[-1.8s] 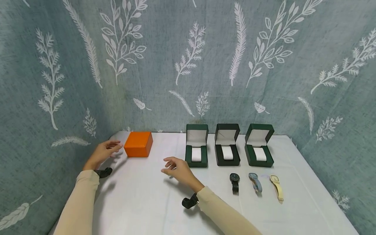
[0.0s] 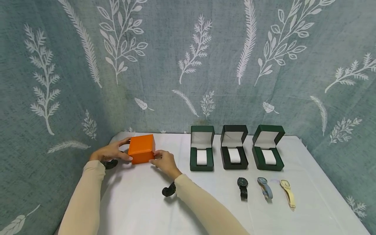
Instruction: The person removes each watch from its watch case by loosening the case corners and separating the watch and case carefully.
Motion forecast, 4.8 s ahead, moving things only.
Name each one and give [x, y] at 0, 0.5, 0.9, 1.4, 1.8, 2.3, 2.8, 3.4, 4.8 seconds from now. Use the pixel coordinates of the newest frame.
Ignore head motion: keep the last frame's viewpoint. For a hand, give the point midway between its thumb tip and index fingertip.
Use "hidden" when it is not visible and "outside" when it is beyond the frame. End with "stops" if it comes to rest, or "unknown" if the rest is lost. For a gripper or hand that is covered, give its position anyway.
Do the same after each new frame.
orange watch box: [142, 149] [142, 152] [143, 153] [145, 155] [153, 159] [161, 165] [171, 173] [184, 182] [200, 195]
left hand: [127, 147] [128, 148] [128, 149] [130, 152] [138, 156] [146, 161] [155, 169] [169, 177] [185, 186]
right hand: [147, 157] [148, 156] [148, 157] [152, 160] [159, 166] [168, 172] [178, 182] [190, 192] [207, 208]

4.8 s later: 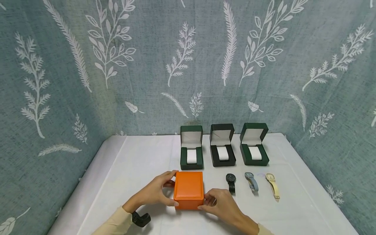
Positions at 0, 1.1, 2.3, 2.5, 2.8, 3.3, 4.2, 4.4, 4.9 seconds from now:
left hand: [174, 184] [176, 190] stops
right hand: [196, 203] [193, 189] [189, 190] [190, 188] [190, 185] [191, 179] [191, 169] [193, 166] [193, 165]

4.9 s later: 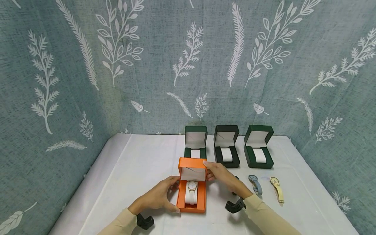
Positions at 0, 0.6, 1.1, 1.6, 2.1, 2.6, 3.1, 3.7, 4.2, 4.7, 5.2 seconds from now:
left hand: [178, 192] [178, 193] [177, 193] [177, 192] [177, 192] [177, 192] [176, 189] [184, 190] [185, 191] stops
right hand: [198, 166] [198, 164] [199, 164] [201, 178] [198, 187] [197, 190] stops

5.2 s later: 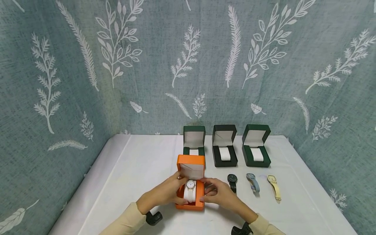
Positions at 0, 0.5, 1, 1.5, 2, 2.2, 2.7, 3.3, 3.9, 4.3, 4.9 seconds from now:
right hand: [195, 188] [195, 188] [195, 188] [196, 188] [193, 186] [190, 186] [187, 187] stops

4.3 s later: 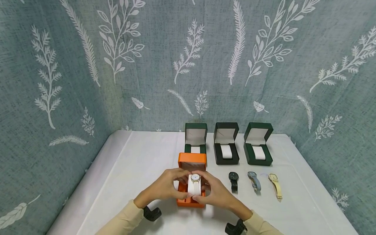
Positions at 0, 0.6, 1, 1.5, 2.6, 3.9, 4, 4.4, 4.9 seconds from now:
white strap watch: [196, 181] [197, 181] [197, 182] [202, 182] [215, 180] stops
right hand: [187, 183] [188, 182] [189, 183] [195, 182] [207, 180] [206, 177] stops

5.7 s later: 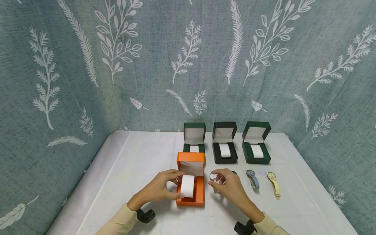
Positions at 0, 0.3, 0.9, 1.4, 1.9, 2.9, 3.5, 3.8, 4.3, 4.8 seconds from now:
right hand: [205, 177] [200, 181] [195, 186] [195, 186] [195, 186] [195, 186] [195, 186] [196, 185] [196, 191] [196, 193]

